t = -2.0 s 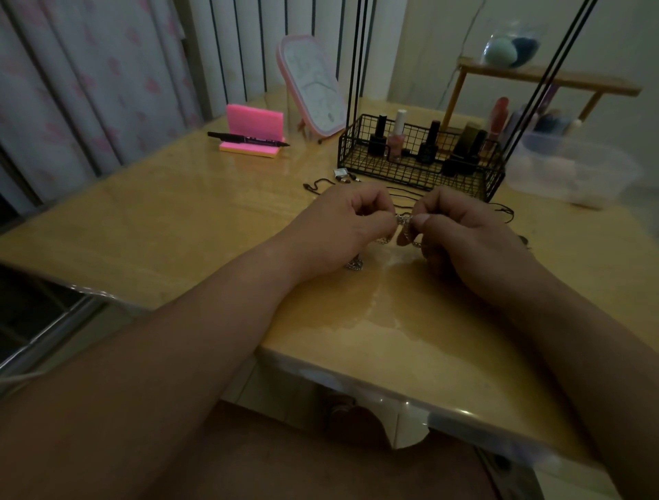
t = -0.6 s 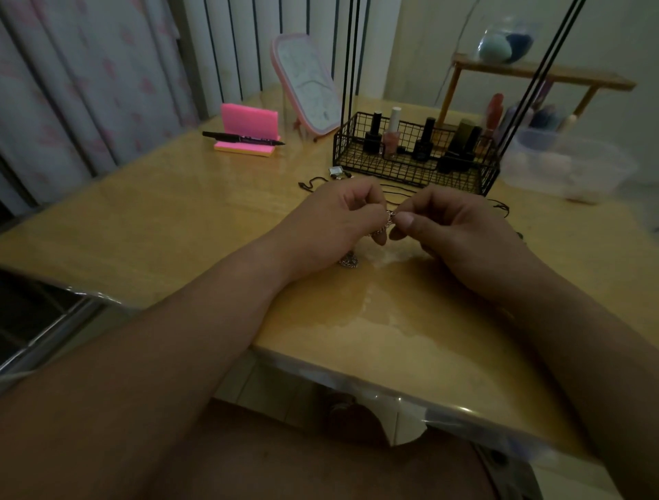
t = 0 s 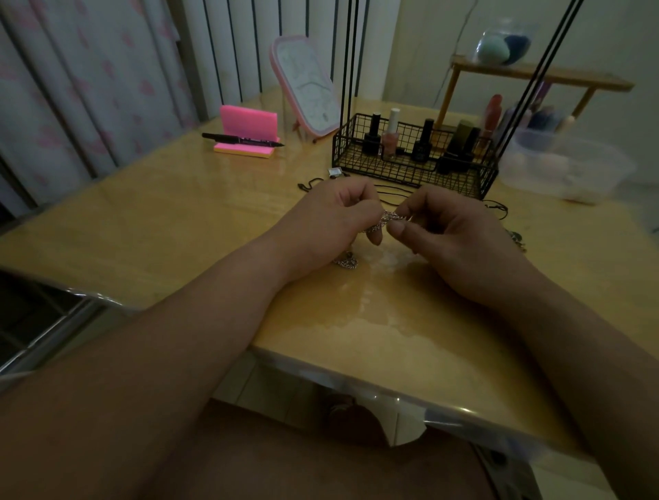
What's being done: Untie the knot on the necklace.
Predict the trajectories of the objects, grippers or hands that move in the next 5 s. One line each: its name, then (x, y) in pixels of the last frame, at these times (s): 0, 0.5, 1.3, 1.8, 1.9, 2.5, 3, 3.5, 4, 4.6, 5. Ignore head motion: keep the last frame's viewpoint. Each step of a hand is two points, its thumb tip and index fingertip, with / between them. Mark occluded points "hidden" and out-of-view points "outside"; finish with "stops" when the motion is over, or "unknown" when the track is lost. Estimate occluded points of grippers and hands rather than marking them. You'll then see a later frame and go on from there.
silver chain necklace with oval pendant: (389, 219) (395, 214) (402, 221) (407, 217) (408, 218) (358, 225) (379, 216) (386, 233) (395, 247) (404, 253) (406, 182)
left hand: (375, 214)/(373, 225) (376, 216)/(374, 226) (376, 217)/(372, 230) (368, 208)/(363, 221) (363, 201)/(359, 208) (352, 200)/(360, 192) (356, 192)/(369, 185) (371, 194)/(376, 199) (387, 203)/(387, 205) (395, 222)/(392, 230) (366, 186)/(355, 193)
right hand: (392, 227)/(395, 223) (413, 199)/(400, 216) (451, 168)/(439, 216) (520, 152)/(471, 211) (517, 151)/(482, 205) (505, 136)/(474, 136) (487, 156)/(457, 194) (407, 229)/(401, 220) (417, 203)/(410, 213) (437, 202)/(420, 185) (466, 171)/(457, 191)

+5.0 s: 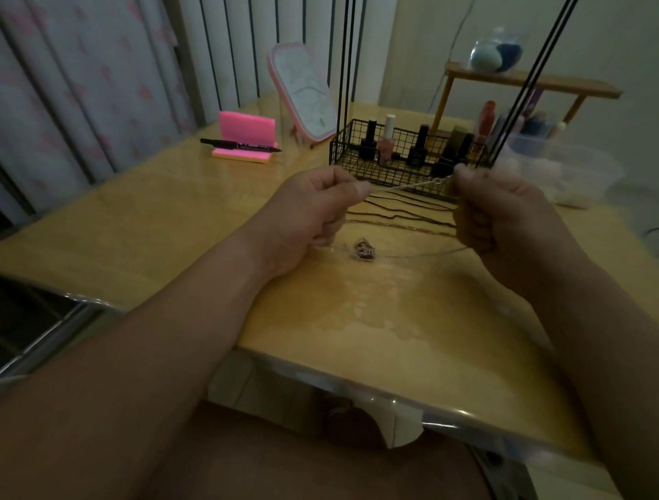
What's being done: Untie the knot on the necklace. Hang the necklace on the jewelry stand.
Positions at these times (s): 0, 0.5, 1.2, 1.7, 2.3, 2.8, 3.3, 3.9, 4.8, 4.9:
silver chain necklace with oval pendant: (402, 188) (411, 172) (378, 197) (443, 160) (317, 234) (391, 242) (394, 6) (390, 96) outside outside
left hand: (363, 192)/(352, 199) (307, 160)/(310, 155) (394, 205)/(413, 179) (316, 168)/(324, 181) (292, 191)/(308, 205) (414, 137)/(434, 98) outside/(377, 9) outside/(353, 8) outside outside
right hand: (460, 178)/(452, 197) (512, 164)/(509, 179) (368, 238)/(359, 231) (574, 143)/(582, 163) (565, 203)/(552, 201) (426, 127)/(405, 121) outside/(434, 14) outside outside outside

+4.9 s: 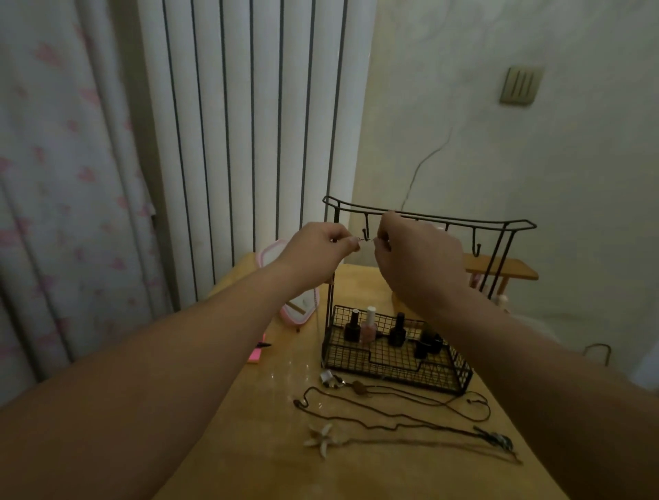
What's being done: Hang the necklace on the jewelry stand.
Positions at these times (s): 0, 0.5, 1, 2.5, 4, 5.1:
silver chain necklace with oval pendant: (366, 242) (367, 302) (360, 309) (357, 304) (371, 302) (371, 302)
gold chain necklace with starfish pendant: (410, 442) (410, 442) (410, 442) (410, 442) (410, 442) (466, 457)
left hand: (353, 234)/(358, 242) (369, 271)/(381, 274) (362, 249)/(373, 262) (364, 274)/(370, 283) (347, 439)/(353, 428) (472, 454)/(471, 466)
right hand: (379, 232)/(384, 236) (375, 296)/(368, 297) (343, 343)/(345, 359) (341, 334)/(345, 343) (401, 425)/(389, 410) (483, 453)/(476, 452)

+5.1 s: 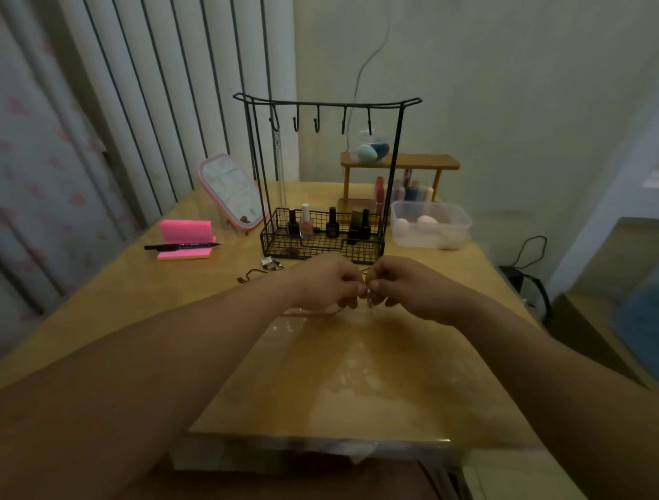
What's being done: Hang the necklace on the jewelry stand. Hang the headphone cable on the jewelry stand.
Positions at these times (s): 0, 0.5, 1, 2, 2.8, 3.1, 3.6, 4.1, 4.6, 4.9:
gold chain necklace with starfish pendant: (364, 294) (316, 305) (269, 271) (303, 223) (301, 159) (302, 174) (301, 176) (303, 184) (304, 182) (299, 183)
left hand: (363, 287)/(364, 296) (343, 263)/(342, 267) (312, 205)/(311, 212) (285, 115)/(289, 136) (306, 170)/(310, 185) (304, 179)/(307, 191) (297, 165)/(302, 178) (300, 172)/(304, 182) (297, 179)/(302, 178) (268, 183)/(272, 174)
right hand: (369, 284)/(364, 285) (340, 282)/(329, 269) (339, 206)/(328, 218) (304, 104)/(310, 122) (295, 194)/(294, 210) (299, 216)/(301, 227) (309, 197)/(309, 211) (301, 218)/(302, 231) (306, 232)/(303, 234) (317, 212)/(314, 207)

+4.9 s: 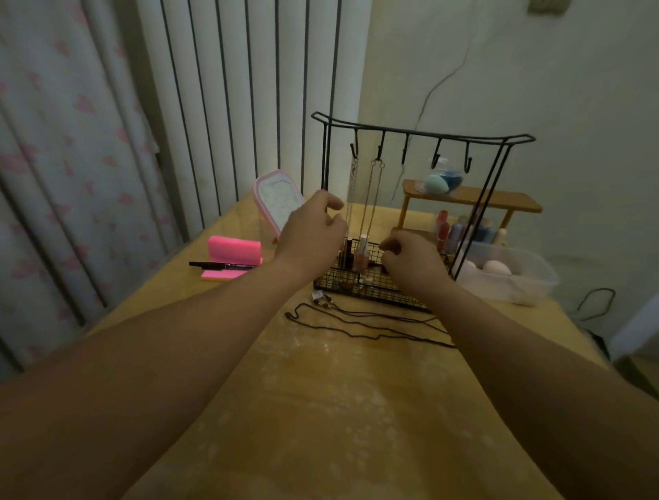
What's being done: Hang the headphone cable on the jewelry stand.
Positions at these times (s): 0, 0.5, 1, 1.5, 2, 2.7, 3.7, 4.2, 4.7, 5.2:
black cord necklace with dark pendant: (373, 332) (373, 332) (367, 332) (370, 332) (369, 331) (344, 327) (401, 350) (427, 260) (380, 254) (364, 252)
left hand: (338, 214)/(343, 204) (315, 303)/(314, 286) (303, 304)/(298, 301) (303, 314)/(298, 311) (303, 294)/(303, 300) (314, 302)/(310, 308) (364, 260)/(362, 267) (447, 127)/(446, 144) (408, 132)/(400, 147) (399, 143)/(396, 162)
right hand: (384, 250)/(380, 243) (386, 326)/(382, 313) (392, 330)/(384, 326) (391, 327)/(385, 326) (392, 327)/(386, 325) (350, 310)/(346, 310) (428, 248)/(425, 260) (447, 160)/(430, 185) (456, 138)/(444, 165) (435, 162)/(420, 183)

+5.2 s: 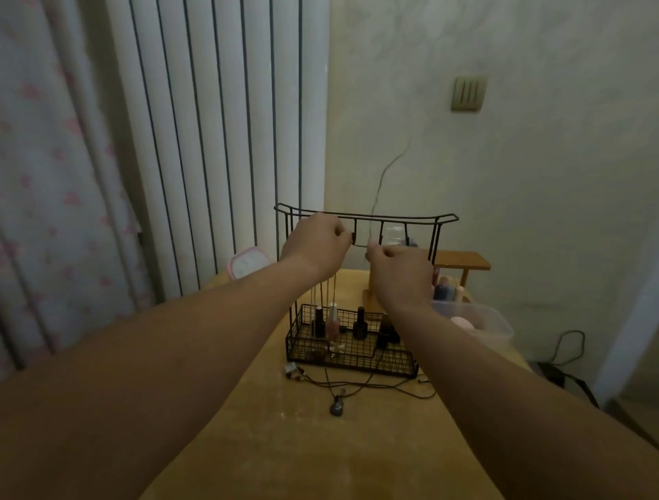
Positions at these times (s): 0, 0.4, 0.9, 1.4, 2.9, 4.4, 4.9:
black cord necklace with dark pendant: (325, 325) (326, 347) (337, 321) (362, 306) (356, 294) stops
left hand: (347, 228)/(347, 243) (351, 253)/(354, 266) (348, 212)/(350, 217) (352, 268)/(354, 285) (350, 264)/(357, 273) (361, 285)/(364, 298) (358, 307)/(358, 322)
right hand: (378, 242)/(368, 259) (358, 282)/(350, 293) (378, 236)/(362, 240) (361, 288)/(349, 293) (363, 290)/(358, 307) (366, 326)/(361, 327) (366, 300)/(356, 291)

